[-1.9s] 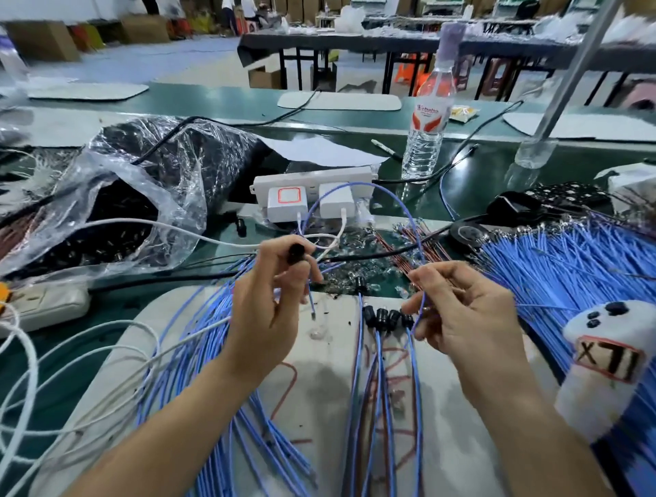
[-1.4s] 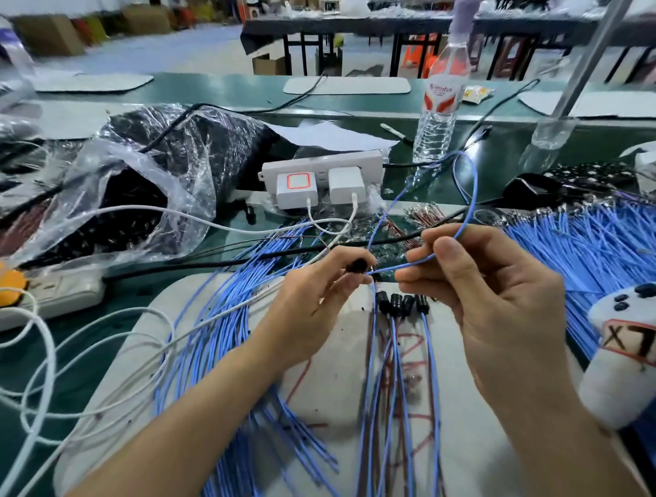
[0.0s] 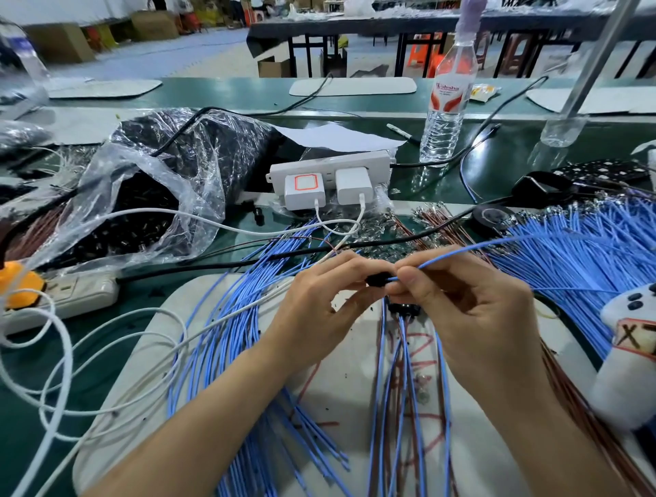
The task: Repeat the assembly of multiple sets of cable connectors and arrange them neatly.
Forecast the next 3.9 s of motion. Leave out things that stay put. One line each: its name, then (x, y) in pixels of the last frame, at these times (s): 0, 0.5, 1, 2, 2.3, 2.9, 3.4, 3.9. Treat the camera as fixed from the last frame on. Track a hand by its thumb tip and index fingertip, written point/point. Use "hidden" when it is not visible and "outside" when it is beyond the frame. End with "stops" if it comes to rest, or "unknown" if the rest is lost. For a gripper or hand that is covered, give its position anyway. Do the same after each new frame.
black connector socket with brown lead: (377, 279) (395, 295) (374, 269) (364, 258) (388, 272) (403, 295) (401, 293) (394, 288)
blue wire with metal terminal: (533, 237) (520, 269) (373, 195) (369, 325) (378, 379) (370, 390) (375, 392) (372, 399)
left hand: (380, 283)/(396, 264) (396, 299)/(404, 277) (376, 285)/(383, 271) (370, 266)/(377, 247) (400, 285)/(398, 264) (406, 299)/(411, 276) (403, 296)/(413, 274) (396, 296)/(407, 280)
right hand: (400, 269)/(397, 269) (411, 253)/(378, 252) (368, 292)/(378, 292) (353, 353)/(368, 369) (360, 333)/(368, 337) (385, 310)/(387, 303) (382, 305)/(378, 295) (388, 298)/(386, 295)

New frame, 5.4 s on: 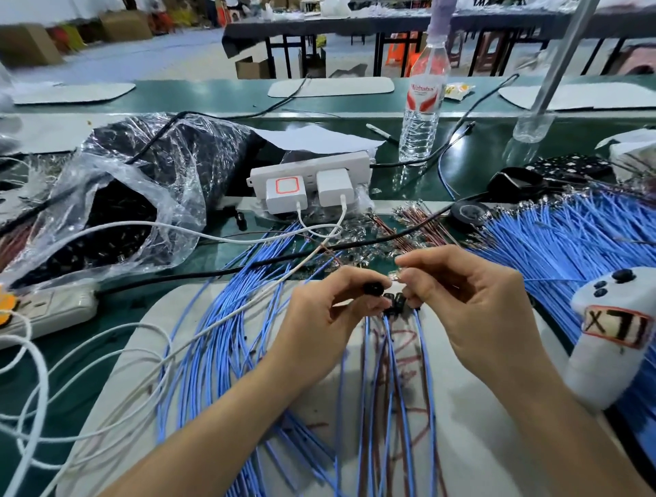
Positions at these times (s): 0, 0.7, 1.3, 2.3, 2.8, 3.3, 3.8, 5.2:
black connector socket with brown lead: (373, 289) (379, 303) (385, 316) (386, 306) (386, 297) (372, 284) (374, 290) (386, 303)
blue wire with metal terminal: (340, 395) (306, 413) (314, 412) (316, 408) (317, 406) (333, 394) (317, 404) (314, 406)
left hand: (378, 296)/(387, 279) (386, 310)/(388, 286) (395, 326)/(390, 310) (384, 310)/(384, 309) (385, 300)/(388, 294) (370, 290)/(380, 276) (374, 296)/(382, 276) (389, 315)/(386, 299)
right hand: (398, 274)/(395, 263) (392, 291)/(389, 300) (395, 300)/(398, 315) (395, 302)/(384, 302) (396, 291)/(390, 293) (400, 284)/(388, 278) (391, 289)/(389, 281) (398, 296)/(392, 298)

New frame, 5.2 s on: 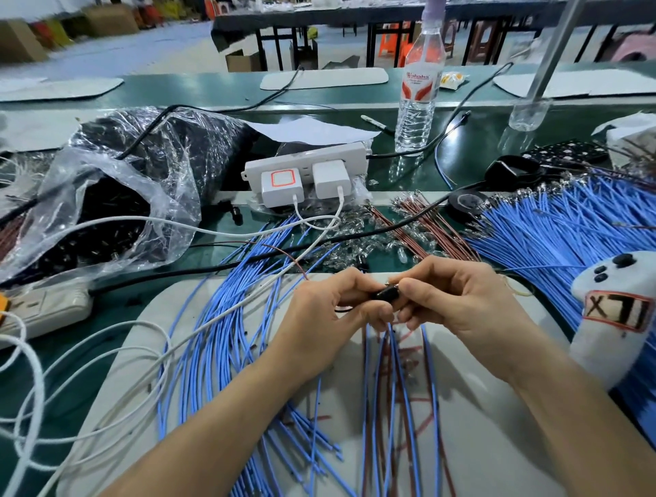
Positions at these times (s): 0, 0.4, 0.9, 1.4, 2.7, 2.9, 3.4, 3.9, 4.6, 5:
black connector socket with brown lead: (387, 294) (389, 296) (388, 303) (390, 301) (507, 229) (547, 217) (530, 228) (429, 274) (424, 282) (411, 287)
blue wire with metal terminal: (318, 400) (318, 401) (316, 401) (320, 431) (379, 256) (376, 232) (406, 227) (429, 384) (429, 388) (433, 395)
left hand: (391, 306)/(387, 290) (391, 306)/(386, 294) (392, 316)/(387, 301) (398, 314)/(394, 301) (351, 272)/(367, 255) (330, 246)/(340, 231) (374, 247)/(389, 229) (414, 436)/(435, 410) (374, 269)/(373, 244) (384, 280)/(382, 264)
right hand: (399, 286)/(394, 288) (400, 291)/(396, 294) (403, 297)/(400, 305) (402, 292)/(404, 295) (551, 209)/(484, 215) (594, 201)/(527, 199) (547, 204)/(523, 216) (411, 274)/(424, 266) (403, 281)/(410, 253) (390, 290)/(396, 270)

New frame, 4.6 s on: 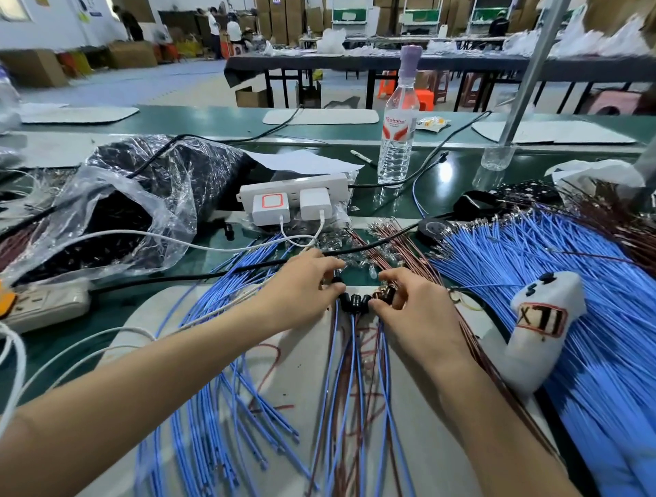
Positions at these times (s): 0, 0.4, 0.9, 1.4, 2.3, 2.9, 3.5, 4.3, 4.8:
black connector socket with brown lead: (386, 294) (373, 296) (371, 300) hidden hidden hidden hidden hidden hidden
black connector socket: (229, 232) (229, 232) (229, 232) (229, 232) (229, 232) (229, 232) (229, 232) (302, 259) (362, 280)
blue wire with metal terminal: hidden hidden hidden hidden (265, 267) (359, 199) (417, 268) (430, 262) (439, 248)
left hand: (344, 281)/(345, 260) (352, 291)/(352, 277) (348, 282)/(351, 276) (266, 284)/(265, 271) (284, 259)/(277, 268) (347, 180)/(346, 179) (301, 295)/(302, 305) (240, 228)/(242, 221) (365, 290)/(373, 274)
right hand: (368, 293)/(375, 268) (354, 298)/(360, 282) (357, 295)/(359, 282) (359, 296)/(356, 285) (362, 291)/(358, 287) (354, 287)/(343, 288) (453, 239)/(420, 242) (391, 268)/(391, 247) (431, 245)/(411, 243)

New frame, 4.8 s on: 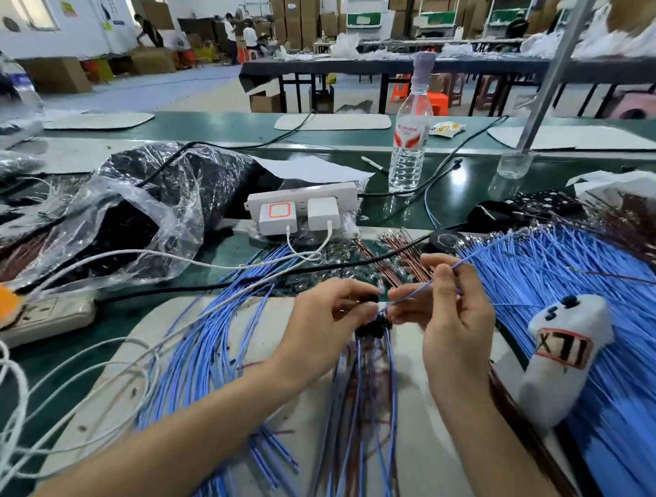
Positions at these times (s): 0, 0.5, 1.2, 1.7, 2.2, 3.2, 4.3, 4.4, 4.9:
black connector socket: (369, 298) (355, 302) (364, 313) (368, 303) (544, 261) (364, 300) (362, 290) (336, 278) (308, 265)
blue wire with metal terminal: (451, 268) (458, 265) (455, 265) (460, 285) (391, 245) (328, 269) (325, 265) (355, 274) (363, 276)
left hand: (372, 308)/(380, 293) (362, 313)/(366, 293) (370, 316)/(376, 295) (357, 308)/(363, 303) (309, 276)/(297, 262) (356, 304)/(362, 294) (364, 313)/(358, 284) (348, 289)/(341, 273) (317, 274)/(321, 264)
right hand: (443, 265)/(421, 263) (458, 259)/(436, 248) (407, 270)/(385, 270) (374, 289)/(375, 269) (582, 254)/(586, 255) (350, 300)/(362, 291) (345, 295)/(362, 283) (346, 292)/(362, 278) (426, 298)/(421, 289)

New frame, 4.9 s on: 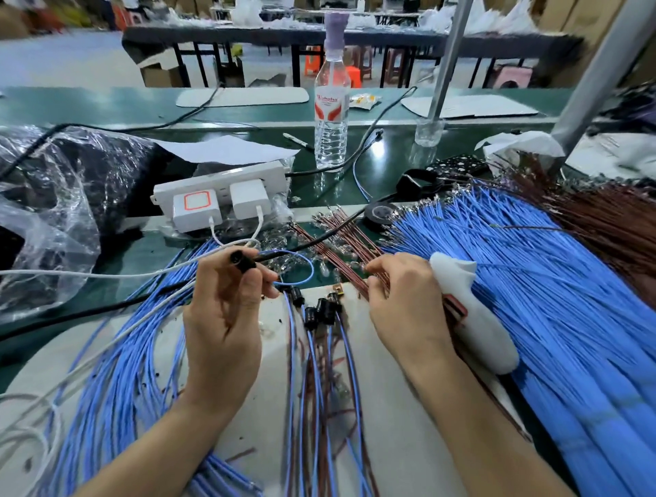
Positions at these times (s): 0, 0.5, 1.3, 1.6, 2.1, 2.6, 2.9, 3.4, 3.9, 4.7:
black connector socket: (242, 261) (250, 264) (252, 265) (214, 257) (298, 286) (308, 292) (310, 292) (312, 291) (308, 288) (245, 258)
blue wire with metal terminal: (308, 263) (308, 268) (300, 277) (302, 275) (294, 255) (286, 251) (283, 254) (276, 258) (276, 254) (305, 270)
brown wire with metal terminal: hidden hidden (319, 310) (366, 262) (351, 164) (329, 174) (331, 176) (333, 173) (292, 210) (275, 309)
left hand: (255, 270)/(257, 258) (261, 273)/(265, 261) (269, 267)/(257, 274) (225, 259)/(222, 266) (307, 296)/(316, 269) (310, 299)/(323, 270) (310, 298)/(320, 266) (308, 296)/(318, 261) (316, 294)/(316, 268) (258, 269)/(262, 260)
right hand: (372, 273)/(366, 265) (374, 266)/(376, 270) (298, 310)/(292, 298) (366, 255)/(367, 250) (378, 232)/(360, 223) (351, 245)/(336, 234) (353, 244)/(338, 240) (360, 242)/(346, 239) (312, 275)/(301, 264) (321, 422)/(314, 425)

